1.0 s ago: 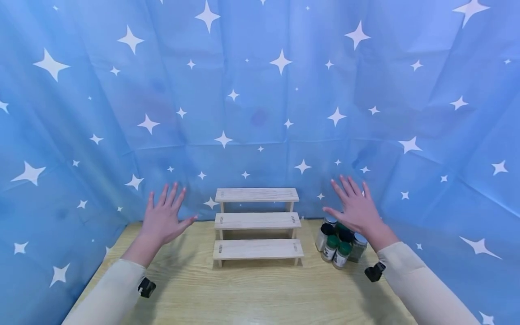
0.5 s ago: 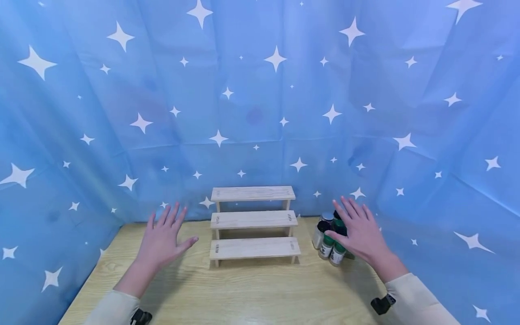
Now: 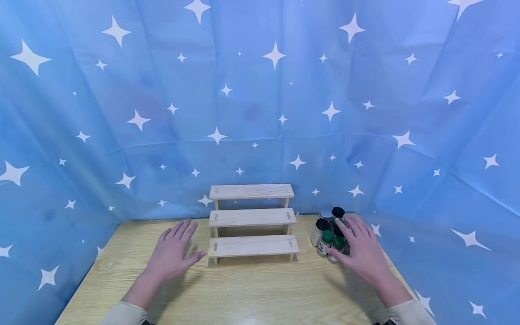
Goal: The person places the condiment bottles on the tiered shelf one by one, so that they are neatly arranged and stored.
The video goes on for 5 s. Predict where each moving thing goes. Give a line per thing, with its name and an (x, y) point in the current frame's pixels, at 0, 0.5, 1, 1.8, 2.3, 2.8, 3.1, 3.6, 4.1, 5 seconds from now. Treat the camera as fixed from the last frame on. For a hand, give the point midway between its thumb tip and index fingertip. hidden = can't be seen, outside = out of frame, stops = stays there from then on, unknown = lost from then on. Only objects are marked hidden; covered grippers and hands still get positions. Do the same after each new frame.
green-capped spice bottle with white label: (336, 249) (336, 249) (336, 249) (340, 250) (323, 228) (280, 196) (260, 187) (238, 178) (229, 178) (228, 179)
left hand: (206, 237) (218, 245) (222, 247) stops
right hand: (338, 234) (339, 245) (341, 247) (345, 244) (328, 221) (285, 190) (264, 179) (242, 172) (232, 170) (242, 174)

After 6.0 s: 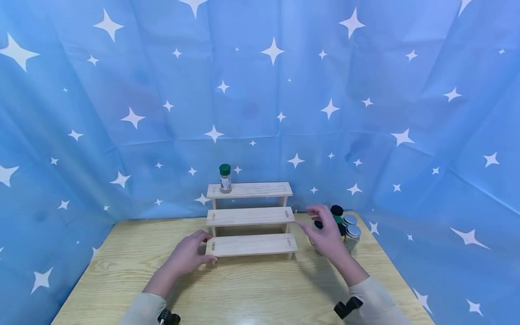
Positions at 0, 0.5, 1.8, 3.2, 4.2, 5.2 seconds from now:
silver-lidded jar of green herbs: (351, 239) (351, 239) (355, 241) (292, 185) (252, 179) (253, 179)
right hand: (310, 217) (348, 225) (362, 237) (298, 179) (258, 170) (267, 176)

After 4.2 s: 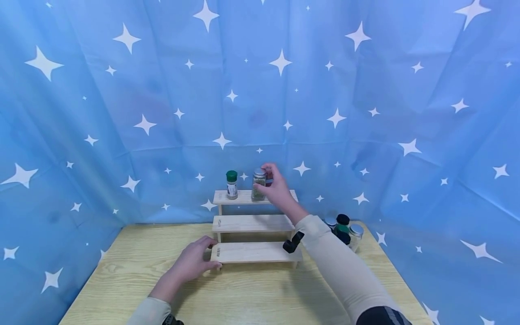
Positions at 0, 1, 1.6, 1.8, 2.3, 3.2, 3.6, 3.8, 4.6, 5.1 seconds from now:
black-lidded jar of yellow powder: (344, 239) (344, 239) (344, 239) (344, 239) (344, 239) (343, 246) (344, 249) (347, 247) (333, 214) (306, 193)
right hand: (264, 176) (273, 183) (314, 204) (326, 209) (349, 226) (349, 241) (350, 243) (353, 238) (340, 204) (311, 185)

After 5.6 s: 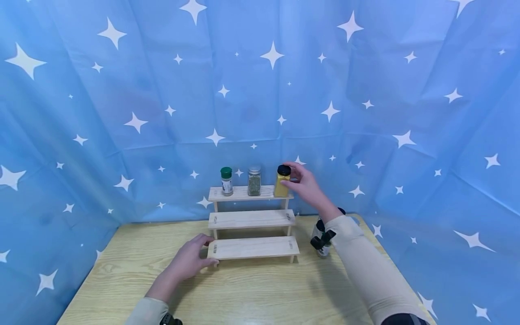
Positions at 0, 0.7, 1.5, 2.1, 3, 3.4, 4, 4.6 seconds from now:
green-capped spice bottle with patterned label: (323, 249) (323, 249) (323, 249) (323, 249) (325, 244) (321, 233) (291, 207) (254, 202)
right hand: (288, 173) (284, 171) (306, 182) (331, 210) (333, 237) (329, 226) (299, 199) (260, 192)

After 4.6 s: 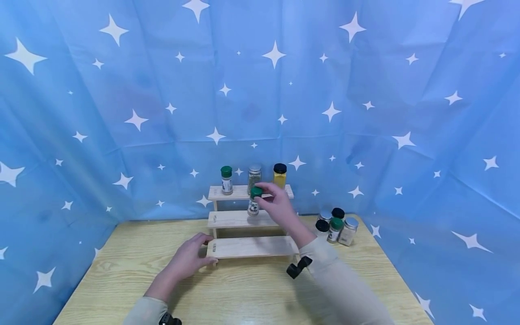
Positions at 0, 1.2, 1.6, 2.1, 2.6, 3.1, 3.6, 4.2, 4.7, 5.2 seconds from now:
green-capped spice bottle with patterned label: (254, 201) (229, 208) stops
black-lidded jar of white powder: (321, 230) (321, 230) (321, 230) (321, 230) (321, 230) (321, 230) (321, 234) (319, 234) (314, 235) (305, 219)
right hand: (261, 192) (232, 199) (237, 199) (269, 208) (315, 213) (330, 221) (328, 227) (326, 229) (319, 228) (311, 210)

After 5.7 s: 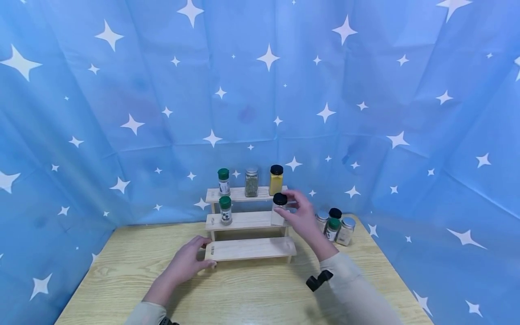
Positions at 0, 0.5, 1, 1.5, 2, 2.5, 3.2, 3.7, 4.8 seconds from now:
black-lidded jar of white powder: (279, 209) (262, 208) (252, 210) stops
silver-lidded jar of pale powder: (345, 232) (345, 232) (345, 232) (345, 232) (345, 232) (345, 232) (345, 232) (346, 231) (320, 216)
right hand: (284, 202) (268, 200) (256, 201) (256, 202) (279, 209) (328, 212) (353, 217) (353, 221) (324, 203)

